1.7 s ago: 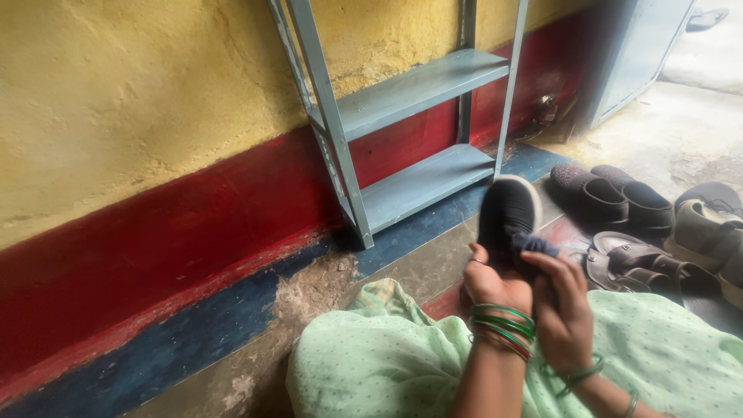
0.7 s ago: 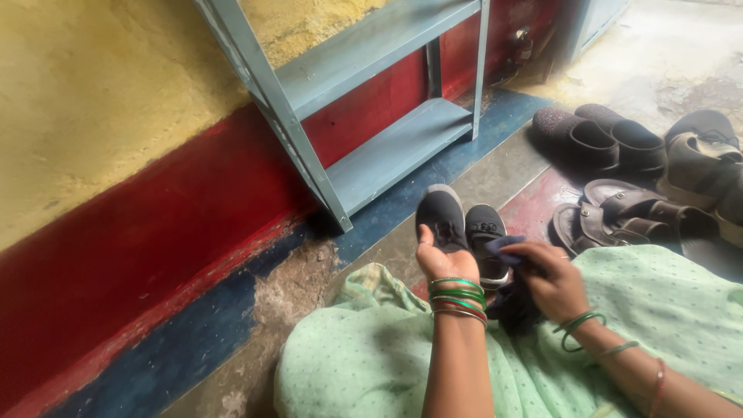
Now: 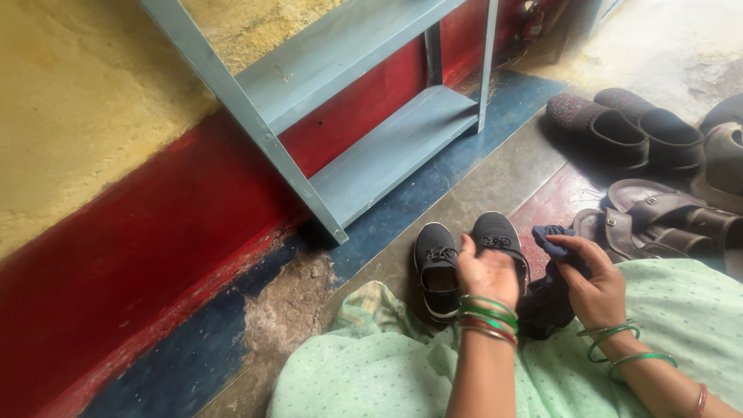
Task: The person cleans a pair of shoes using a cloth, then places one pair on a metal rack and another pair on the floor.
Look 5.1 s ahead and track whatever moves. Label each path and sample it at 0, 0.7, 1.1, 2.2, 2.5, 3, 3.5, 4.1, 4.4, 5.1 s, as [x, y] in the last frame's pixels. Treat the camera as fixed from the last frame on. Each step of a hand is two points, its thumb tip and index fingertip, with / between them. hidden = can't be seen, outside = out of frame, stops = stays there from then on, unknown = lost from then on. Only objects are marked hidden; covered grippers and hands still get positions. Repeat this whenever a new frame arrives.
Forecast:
black lace-up sneaker with white sole: [499, 246] [561, 225] [613, 241] [613, 290] [605, 290] [634, 292] [558, 267] [571, 269] [571, 281] [576, 279]
dark navy cloth: [550, 265] [617, 185] [598, 274] [685, 236] [617, 304] [691, 325] [667, 295] [627, 340] [663, 294] [623, 332]
left hand: [456, 240]/[478, 239] [517, 240]/[545, 224] [513, 250]/[597, 232] [537, 258]/[647, 237] [537, 248]/[619, 241] [597, 260]/[654, 262] [618, 314]/[633, 306] [636, 319]/[649, 297] [649, 328]/[650, 297] [665, 331]/[652, 292]
right hand: [560, 263]/[555, 239] [623, 221]/[623, 184] [641, 298]/[605, 268] [713, 247]/[660, 223] [653, 330]/[615, 311] [731, 329]/[696, 297] [724, 294]/[671, 291] [652, 360]/[598, 365] [686, 328]/[668, 306] [675, 355]/[663, 344]

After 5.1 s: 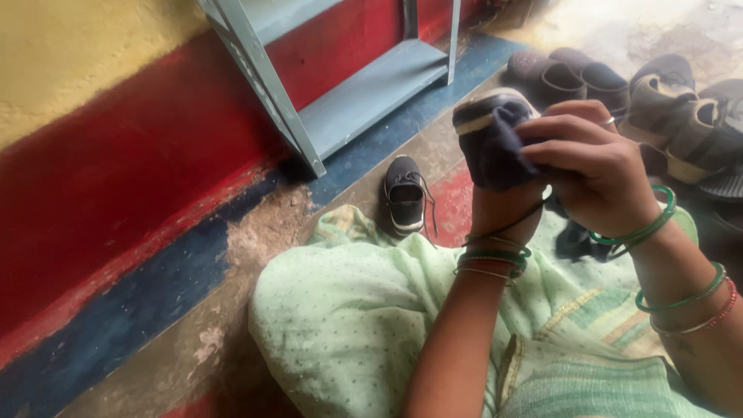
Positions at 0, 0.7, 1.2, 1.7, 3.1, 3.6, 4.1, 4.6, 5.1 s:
black lace-up sneaker with white sole: [490, 134] [483, 135] [484, 125] [473, 147] [498, 128] [475, 133] [486, 110] [480, 101] [508, 116]
dark navy cloth: [511, 151] [547, 137] [551, 129] [505, 153] [531, 85] [496, 157] [562, 63] [517, 175] [551, 105]
left hand: [545, 165]/[538, 137] [536, 173]/[539, 155] [538, 166]/[529, 139] [527, 168]/[514, 147] [415, 143]/[491, 123] [395, 161]/[460, 132] [443, 137]/[474, 105] [419, 130]/[467, 96] [456, 127]/[502, 105]
right hand: [542, 165]/[531, 149] [557, 155]/[545, 141] [558, 152]/[549, 135] [527, 186]/[510, 169] [531, 106]/[505, 78] [512, 214]/[501, 169] [552, 104]/[576, 39] [512, 212]/[521, 173] [524, 152]/[541, 114]

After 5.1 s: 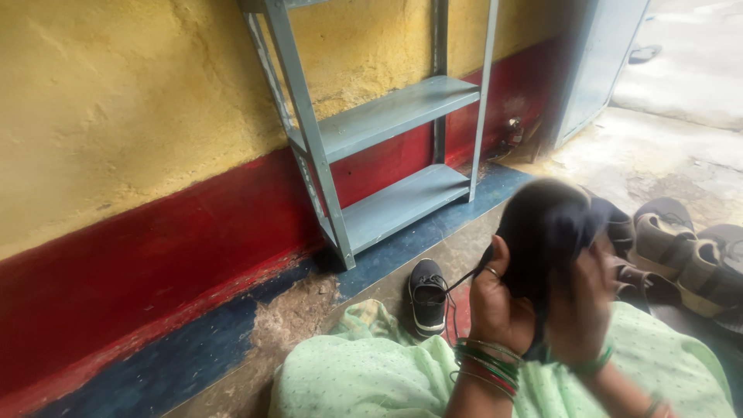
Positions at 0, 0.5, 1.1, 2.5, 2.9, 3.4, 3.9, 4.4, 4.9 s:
black lace-up sneaker with white sole: [536, 236] [514, 257] [514, 265] [533, 278] [530, 275] [535, 275] [525, 269] [531, 272] [503, 281]
dark navy cloth: [571, 232] [565, 207] [531, 240] [553, 261] [538, 270] [566, 253] [575, 245] [612, 236] [542, 290]
left hand: [495, 239]/[531, 226] [549, 257]/[548, 270] [463, 242]/[532, 235] [490, 242]/[555, 243] [486, 242]/[547, 243] [492, 236]/[557, 234] [499, 236]/[551, 236] [527, 254]/[565, 256] [559, 311]/[554, 279]
right hand: [551, 265]/[564, 238] [578, 216]/[571, 202] [540, 267]/[524, 254] [586, 278]/[566, 243] [552, 287]/[552, 257] [588, 275]/[574, 247] [589, 268]/[578, 246] [631, 252]/[612, 237] [575, 301]/[534, 277]

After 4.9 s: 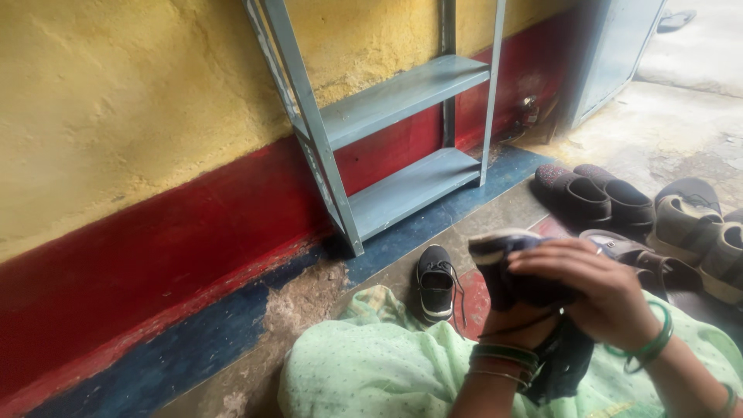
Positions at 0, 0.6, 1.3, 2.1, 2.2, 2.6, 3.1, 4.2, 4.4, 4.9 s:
black lace-up sneaker with white sole: [505, 267] [520, 256] [492, 248] [501, 256] [503, 264] [492, 262] [505, 262] [527, 236] [522, 241] [520, 236]
dark navy cloth: [541, 276] [528, 276] [550, 251] [545, 254] [518, 258] [553, 248] [569, 246] [515, 254] [536, 218] [516, 237]
left hand: [562, 297]/[558, 265] [562, 300]/[558, 271] [536, 286]/[540, 256] [556, 286]/[554, 259] [569, 287]/[568, 261] [540, 282]/[538, 264] [537, 265]/[538, 259] [470, 233]/[520, 228] [479, 232]/[529, 216] [467, 236]/[517, 222]
right hand: [576, 287]/[533, 263] [546, 310]/[524, 281] [560, 274]/[546, 250] [566, 267]/[551, 241] [548, 271]/[530, 247] [563, 265]/[552, 241] [579, 254]/[577, 231] [532, 279]/[519, 254] [559, 226]/[540, 205] [538, 257]/[522, 237]

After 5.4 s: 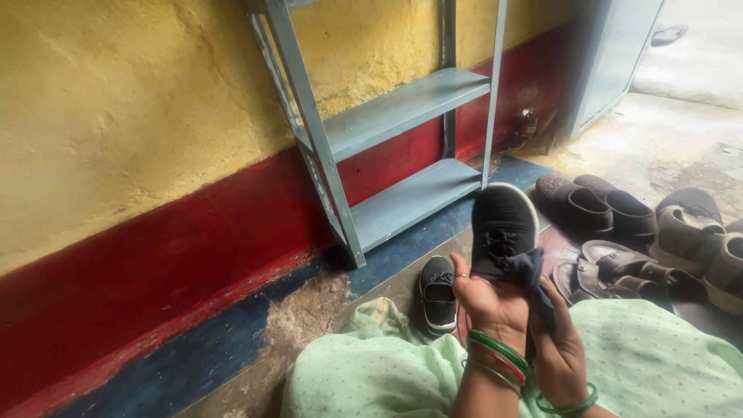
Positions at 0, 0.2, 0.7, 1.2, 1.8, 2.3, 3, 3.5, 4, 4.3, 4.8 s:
black lace-up sneaker with white sole: [438, 295] [438, 295] [438, 295] [438, 295] [445, 287] [451, 292] [461, 269] [473, 248] outside outside outside
black lace-up sneaker with white sole: [504, 232] [509, 229] [504, 267] [483, 279] [489, 282] stops
dark navy cloth: [528, 276] [535, 242] [525, 278] [517, 273] [524, 294] stops
left hand: [454, 251]/[503, 225] [478, 255]/[509, 229] [478, 262]/[498, 252] [460, 261]/[483, 269] [468, 281]/[467, 280] [465, 306]/[458, 298] [469, 301]/[458, 265] [493, 294]/[468, 260] [493, 53]/outside outside outside
right hand: [534, 311]/[535, 275] [550, 265]/[545, 233] [545, 292]/[540, 268] [534, 286]/[533, 263] [487, 322]/[474, 289] [462, 321]/[457, 307] [475, 300]/[465, 276] [484, 285]/[473, 263] [485, 44]/[484, 17] outside [434, 32]/outside

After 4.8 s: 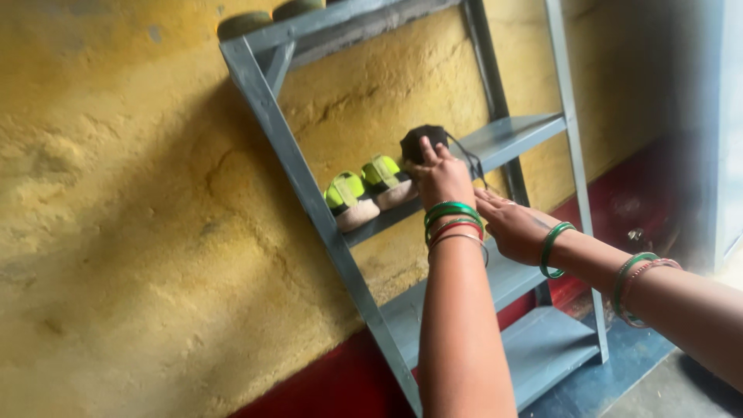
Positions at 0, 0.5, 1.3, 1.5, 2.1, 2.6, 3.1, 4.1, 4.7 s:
black lace-up sneaker with white sole: [425, 151] [418, 159] [418, 159] [418, 159] [418, 159] [418, 159] [418, 159] [437, 146] [400, 148]
black lace-up sneaker with white sole: outside outside outside outside outside [589, 378] [540, 175] [468, 140] [467, 145]
left hand: [452, 173]/[442, 159] [506, 254]/[496, 225] outside outside outside outside/[593, 412] [579, 234]/[551, 200] [431, 127]/[433, 137] [442, 123]/[441, 123]
right hand: [493, 226]/[462, 192] [530, 285]/[525, 236] outside outside outside outside [579, 231]/[567, 208] [470, 166]/[467, 127] [466, 170]/[460, 127]

